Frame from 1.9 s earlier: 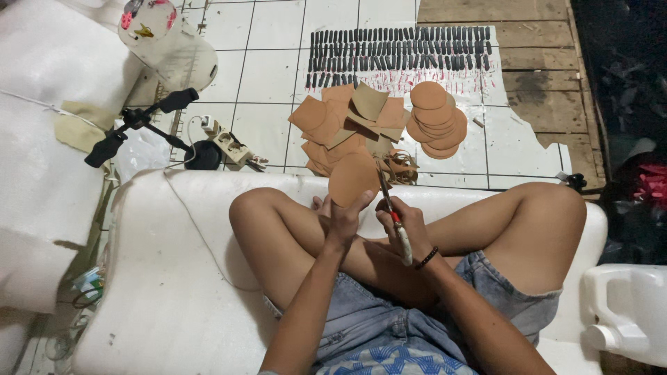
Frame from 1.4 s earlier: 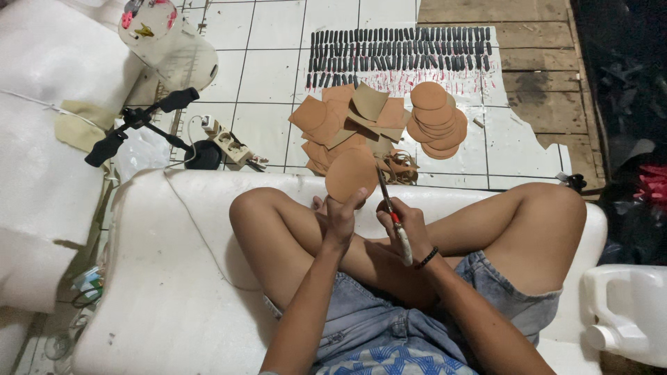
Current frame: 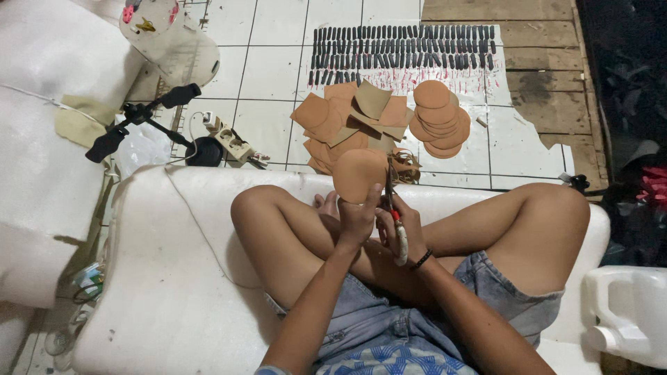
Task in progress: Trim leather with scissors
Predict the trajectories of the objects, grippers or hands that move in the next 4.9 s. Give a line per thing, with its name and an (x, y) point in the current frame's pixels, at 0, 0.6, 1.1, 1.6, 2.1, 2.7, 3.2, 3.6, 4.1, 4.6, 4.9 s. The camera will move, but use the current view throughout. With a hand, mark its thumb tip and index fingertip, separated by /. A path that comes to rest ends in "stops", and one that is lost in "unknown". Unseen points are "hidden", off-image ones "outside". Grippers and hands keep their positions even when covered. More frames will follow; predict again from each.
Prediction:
left hand: (378, 186)/(375, 186) (374, 187)/(366, 182) (373, 185)/(364, 180) (371, 184)/(356, 178) (374, 188)/(369, 184) (370, 185)/(364, 178) (360, 181)/(354, 178) (371, 179)/(357, 175) (372, 183)/(358, 176) stops

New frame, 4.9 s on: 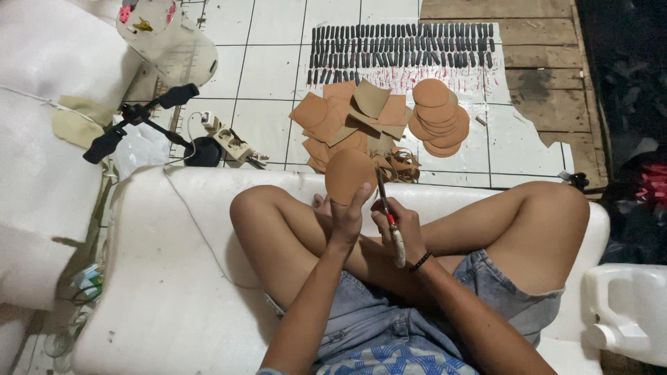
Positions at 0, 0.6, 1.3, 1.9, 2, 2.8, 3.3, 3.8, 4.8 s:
red-handled scissors: (388, 214) (393, 211) (391, 212) (404, 206) (408, 201) (462, 135) (464, 160) (464, 157) (420, 173)
round tan leather piece: (350, 177) (355, 178) (352, 175) (352, 176) (360, 180) (438, 127) (441, 108) stops
tan leather piece with traced circle: hidden hidden hidden hidden hidden (349, 145) (349, 145) (350, 147) (376, 176)
left hand: (372, 185)/(359, 175) (371, 186)/(357, 178) (368, 183)/(356, 175) (364, 185)/(352, 175) (366, 183)/(341, 182) (359, 184)/(354, 163) (361, 170)/(359, 156) (342, 152)/(342, 137) (351, 169)/(358, 162)
right hand: (375, 210)/(374, 210) (379, 207)/(378, 209) (378, 209)/(378, 211) (386, 203)/(381, 204) (399, 193)/(387, 193) (441, 130)/(444, 144) (452, 156)/(455, 163) (445, 155)/(447, 167) (411, 166)/(402, 170)

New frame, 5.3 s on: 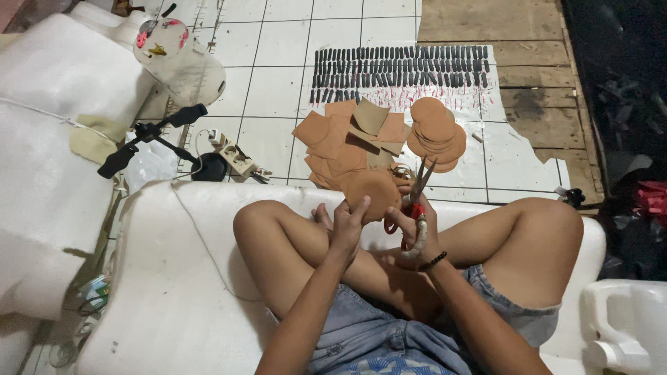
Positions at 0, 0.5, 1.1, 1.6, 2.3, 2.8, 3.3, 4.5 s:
red-handled scissors: (414, 200) (410, 204) (399, 218) stops
tan leather piece with traced circle: (371, 194) (364, 192) (363, 192) (359, 191) (354, 183) (358, 193) stops
left hand: (369, 196)/(369, 190) (362, 194)/(359, 200) (361, 191)/(357, 199) (359, 191)/(353, 196) (348, 185)/(339, 177) (372, 194)/(352, 188) (372, 196)/(326, 193) (366, 197)/(362, 190)
right hand: (390, 207)/(400, 189) (389, 209)/(390, 197) (386, 219)/(391, 220) (388, 221)/(392, 218) (388, 220)/(387, 218) (379, 221)/(383, 222) (383, 219)/(383, 218) (385, 221)/(383, 217)

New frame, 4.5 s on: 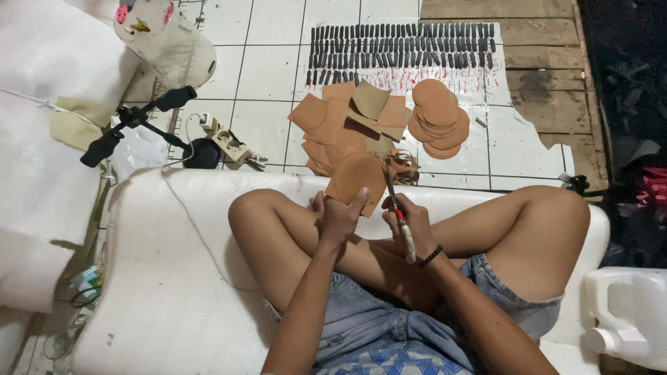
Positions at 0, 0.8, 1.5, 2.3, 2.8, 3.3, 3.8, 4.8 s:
left hand: (367, 188)/(363, 180) (366, 189)/(364, 184) (365, 180)/(363, 205) (361, 184)/(354, 199) (359, 183)/(352, 191) (360, 184)/(354, 194) (357, 184)/(351, 187) (347, 185)/(340, 176)

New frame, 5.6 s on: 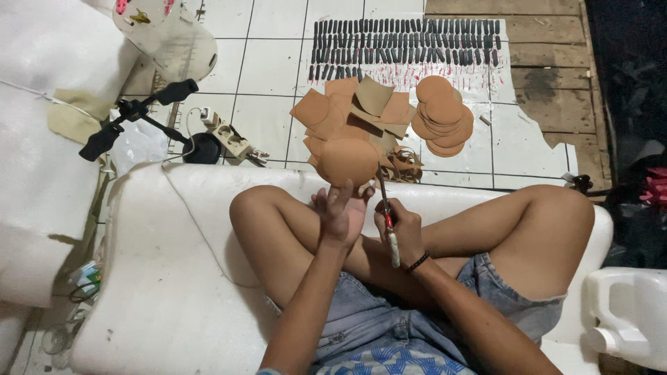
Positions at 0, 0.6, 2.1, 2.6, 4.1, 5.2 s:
tan leather piece with traced circle: (348, 164) (367, 177) (358, 173) (355, 172) (353, 174) (359, 176)
left hand: (350, 179)/(344, 171) (374, 184)/(365, 192) (365, 181)/(363, 203) (360, 181)/(358, 193) (369, 183)/(357, 180) (372, 184)/(371, 186)

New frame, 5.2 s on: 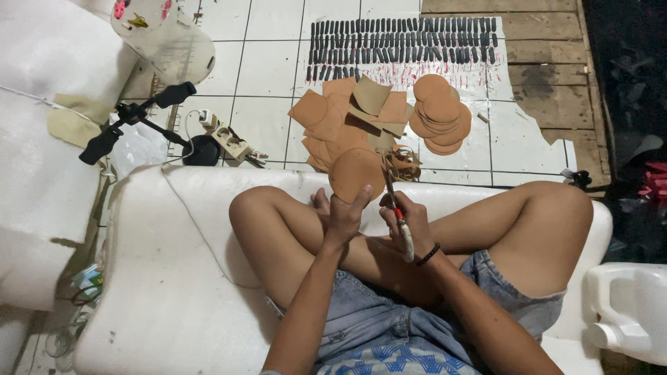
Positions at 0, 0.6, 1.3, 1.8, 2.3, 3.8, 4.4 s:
red-handled scissors: (396, 209) (396, 210) (405, 205) (414, 194) (399, 205) (396, 209) (389, 213)
tan leather piece with traced circle: (356, 175) (354, 174) (351, 175) (378, 187) (354, 175) (355, 178) (350, 173)
left hand: (369, 183)/(368, 185) (366, 184)/(360, 188) (359, 187)/(357, 194) (391, 197)/(387, 190) (357, 177)/(358, 188) (358, 179)/(353, 185) (365, 186)/(356, 179)
right hand: (383, 210)/(381, 209) (384, 209)/(383, 207) (391, 202)/(388, 203) (402, 186)/(402, 197) (386, 202)/(380, 201) (383, 208)/(381, 208) (378, 209)/(377, 207)

